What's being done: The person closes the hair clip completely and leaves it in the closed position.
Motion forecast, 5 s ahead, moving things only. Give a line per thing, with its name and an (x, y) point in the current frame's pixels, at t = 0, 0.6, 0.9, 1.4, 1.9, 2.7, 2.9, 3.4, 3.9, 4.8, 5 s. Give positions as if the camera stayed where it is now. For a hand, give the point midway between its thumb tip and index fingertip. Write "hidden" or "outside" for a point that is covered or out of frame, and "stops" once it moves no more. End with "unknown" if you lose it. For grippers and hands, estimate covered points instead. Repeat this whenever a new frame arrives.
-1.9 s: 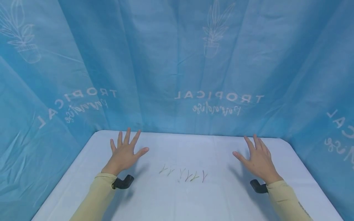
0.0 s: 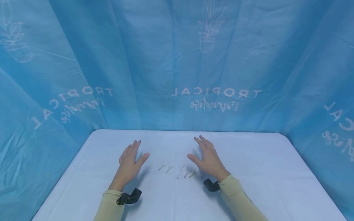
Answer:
left hand: (144, 147) (147, 153) (149, 157) (151, 161) (155, 165) (159, 170) (159, 171) (157, 169) (154, 166) (153, 163) (154, 162)
right hand: (192, 147) (177, 152) (171, 154) (165, 158) (164, 162) (165, 164) (165, 164) (164, 162) stops

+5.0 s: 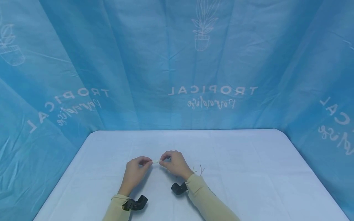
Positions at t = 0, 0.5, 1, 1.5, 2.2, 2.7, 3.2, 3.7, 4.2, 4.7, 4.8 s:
left hand: (152, 162) (152, 162) (152, 162) (152, 162) (152, 161) (152, 161) (152, 162) (154, 162) (155, 166) stops

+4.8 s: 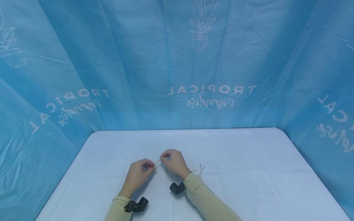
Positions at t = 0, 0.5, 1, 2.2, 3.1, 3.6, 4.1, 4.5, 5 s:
left hand: (156, 168) (155, 168) (154, 169) (155, 170) (159, 167) (163, 167) (165, 168) stops
right hand: (161, 158) (160, 159) (159, 160) (166, 156) (171, 155) (172, 158) (171, 161) stops

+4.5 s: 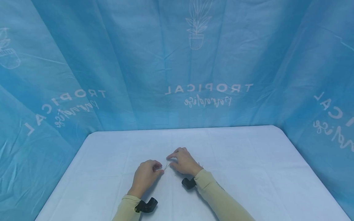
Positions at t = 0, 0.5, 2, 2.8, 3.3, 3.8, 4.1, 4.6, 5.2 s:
left hand: (163, 169) (164, 170) (161, 167) (160, 163) stops

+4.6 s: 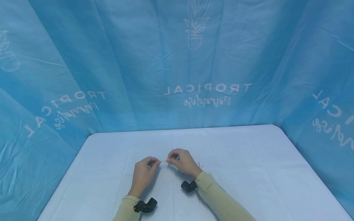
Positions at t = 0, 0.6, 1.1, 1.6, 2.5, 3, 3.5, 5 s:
left hand: (159, 162) (160, 162) (159, 162) (159, 163) (159, 163) (160, 164) (160, 163) (162, 169)

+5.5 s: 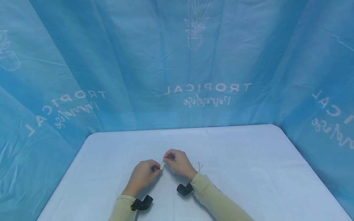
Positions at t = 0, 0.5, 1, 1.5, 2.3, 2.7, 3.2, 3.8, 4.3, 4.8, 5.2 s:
left hand: (161, 170) (160, 171) (159, 171) (157, 171) (158, 170) (157, 170) (158, 170) (159, 167) (163, 167) (169, 167) (172, 168)
right hand: (165, 159) (163, 159) (161, 159) (161, 160) (161, 161) (161, 161) (164, 157) (170, 153) (175, 151) (178, 152) (180, 155)

